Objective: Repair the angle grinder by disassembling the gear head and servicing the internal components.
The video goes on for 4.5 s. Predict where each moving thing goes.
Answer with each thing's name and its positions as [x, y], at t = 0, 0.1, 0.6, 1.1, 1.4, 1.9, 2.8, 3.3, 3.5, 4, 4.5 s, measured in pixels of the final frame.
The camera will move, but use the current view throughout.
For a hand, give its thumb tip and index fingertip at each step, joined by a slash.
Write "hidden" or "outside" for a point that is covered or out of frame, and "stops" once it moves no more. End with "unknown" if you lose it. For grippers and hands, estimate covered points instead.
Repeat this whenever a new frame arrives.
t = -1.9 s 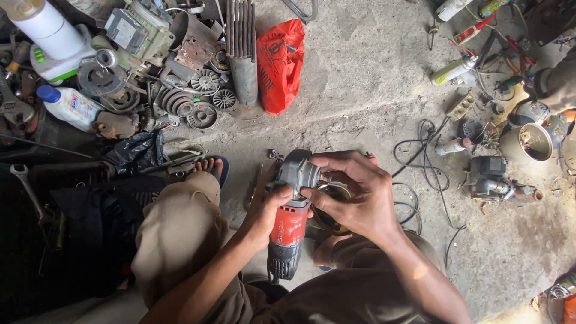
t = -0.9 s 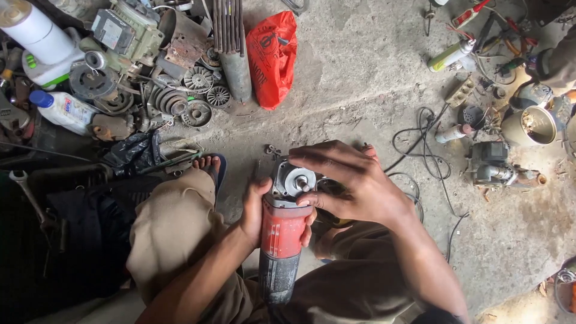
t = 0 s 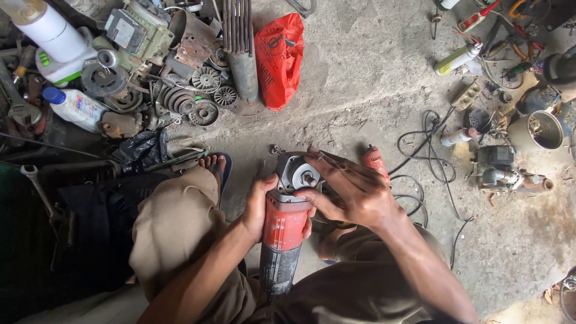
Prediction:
red and black angle grinder: [285, 223] [285, 223] [288, 218] [290, 195] [285, 195] [278, 199] [276, 195] [278, 195] [277, 200] [275, 213] [272, 197]
left hand: [272, 174]/[310, 205] [270, 173]/[311, 208] [282, 183]/[314, 197] [300, 191]/[285, 159] [289, 185]/[282, 158] [265, 155]/[280, 159] [258, 163]/[257, 150] [248, 188]/[248, 183] [261, 189]/[259, 175] [261, 238]/[284, 175] [249, 189]/[263, 156]
right hand: [304, 193]/[308, 164] [304, 193]/[309, 165] [315, 193]/[315, 163] [308, 186]/[306, 145] [303, 183]/[304, 145] [274, 215]/[293, 126] [261, 219]/[286, 164] [268, 221]/[301, 167] [272, 223]/[297, 166] [269, 230]/[297, 183] [260, 227]/[283, 166]

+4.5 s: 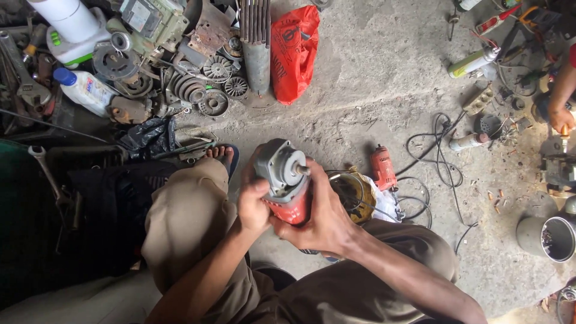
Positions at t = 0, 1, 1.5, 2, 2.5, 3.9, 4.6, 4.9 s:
red and black angle grinder: [288, 193] [276, 201] [244, 200] [254, 200] [260, 200] [298, 214] [289, 203] [287, 202]
left hand: [268, 184]/[281, 151] [239, 146]/[260, 139] [196, 145]/[223, 144] [222, 151]/[236, 153] [236, 160]/[250, 153] [328, 211]/[308, 167] [324, 218]/[296, 165] [323, 213]/[293, 164]
right hand: [274, 222]/[301, 162] [283, 219]/[290, 156] [306, 157]/[299, 154] [290, 157]/[293, 157] [290, 155]/[292, 156] [315, 200]/[318, 198] [312, 201]/[310, 196] [304, 199]/[302, 196]

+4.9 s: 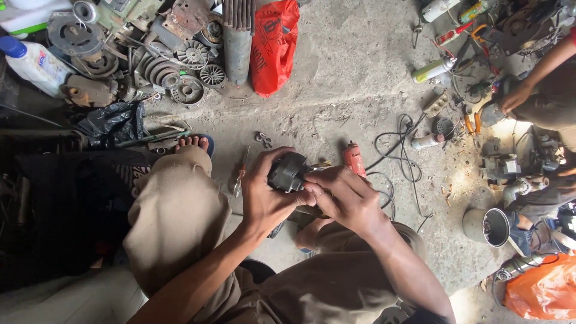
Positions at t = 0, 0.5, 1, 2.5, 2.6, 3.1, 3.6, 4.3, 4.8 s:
red and black angle grinder: [285, 185] [285, 187] [289, 191] [273, 175] [269, 175] [268, 182] [266, 188] [276, 202] [276, 196]
small dark screw: hidden hidden hidden hidden hidden hidden [288, 155] [290, 165] [293, 172]
left hand: [321, 196]/[291, 149] [317, 193]/[291, 150] [265, 174]/[294, 151] [245, 142]/[252, 141] [245, 143]/[248, 133] [235, 144]/[254, 138] [216, 141]/[242, 136] [237, 139]/[275, 157] [242, 144]/[282, 165]
right hand: [306, 181]/[304, 178] [303, 184]/[306, 177] [303, 185]/[304, 185] [268, 157]/[270, 158] [268, 158]/[275, 160] [275, 161]/[274, 152] [293, 155]/[295, 152] [291, 175]/[298, 166] [294, 179]/[300, 175]

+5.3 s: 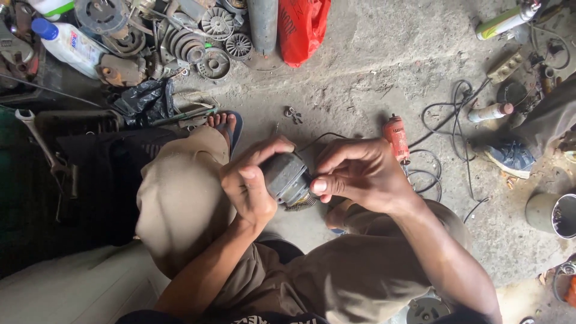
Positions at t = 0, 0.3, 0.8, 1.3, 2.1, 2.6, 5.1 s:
red and black angle grinder: [288, 182] [283, 179] [291, 177] [293, 172] [233, 173] [189, 241] [193, 240]
small dark screw: [310, 177] [304, 173] [308, 161] hidden hidden hidden hidden
left hand: [238, 169]/[291, 146] [232, 174]/[285, 146] [234, 144]/[293, 141] [243, 137]/[293, 136] [157, 134]/[209, 134] [234, 114]/[223, 109] [236, 111]/[225, 110]
right hand: [315, 187]/[318, 181] [306, 175]/[312, 177] [313, 163]/[320, 164] [318, 164]/[323, 167] [324, 147]/[325, 153] [297, 118]/[298, 120] [299, 117]/[306, 114]

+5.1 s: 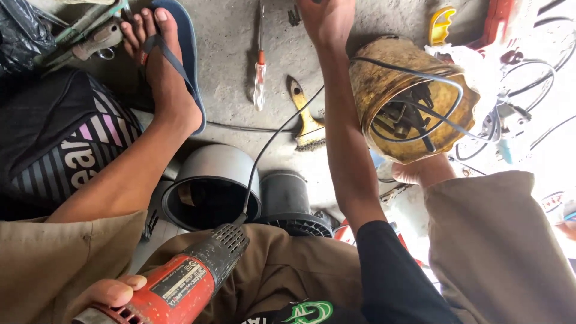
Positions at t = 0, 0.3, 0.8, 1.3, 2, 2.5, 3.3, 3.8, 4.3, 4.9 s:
red and black angle grinder: [171, 288] [175, 289] [178, 281] outside outside outside outside [180, 226] [176, 279] [187, 323]
screwdriver with clear and orange handle: [261, 61] [261, 61] [261, 61] [261, 61] hidden hidden hidden [362, 323] outside [438, 311]
left hand: [161, 20]/[143, 6] [162, 18]/[145, 6] [160, 19]/[143, 8] outside outside outside outside/[134, 319] [125, 221]/[102, 217] [131, 287]/[89, 252] [153, 323]/[154, 316]
right hand: outside [309, 23]/[311, 9] [319, 37]/[310, 18] outside/[234, 270] outside [348, 209]/[321, 214] [270, 165]/[270, 154] outside outside outside

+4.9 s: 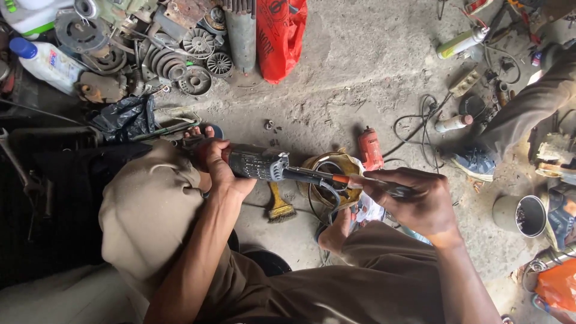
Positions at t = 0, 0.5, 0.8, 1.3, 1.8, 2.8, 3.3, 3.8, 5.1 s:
red and black angle grinder: [236, 159] [239, 160] [238, 161] [238, 161] [233, 160] [230, 156] [228, 156] [225, 148] [232, 146]
screwdriver with clear and orange handle: [343, 180] [345, 181] [344, 180] [344, 181] [337, 186] [330, 207] [318, 209] [315, 200] [311, 194]
left hand: [233, 138]/[229, 145] [235, 140]/[230, 147] [234, 140]/[230, 149] [233, 141]/[229, 148] [226, 139]/[215, 136] [225, 139]/[227, 144] [224, 140]/[218, 136] [220, 132]/[209, 121] [229, 129]/[222, 113]
right hand: [360, 186]/[363, 176] [362, 186]/[365, 176] [359, 186]/[361, 177] [360, 186]/[362, 176] [357, 200]/[343, 182] [342, 214]/[339, 208] [331, 219]/[315, 203] [328, 223]/[314, 196] [329, 220]/[314, 194]

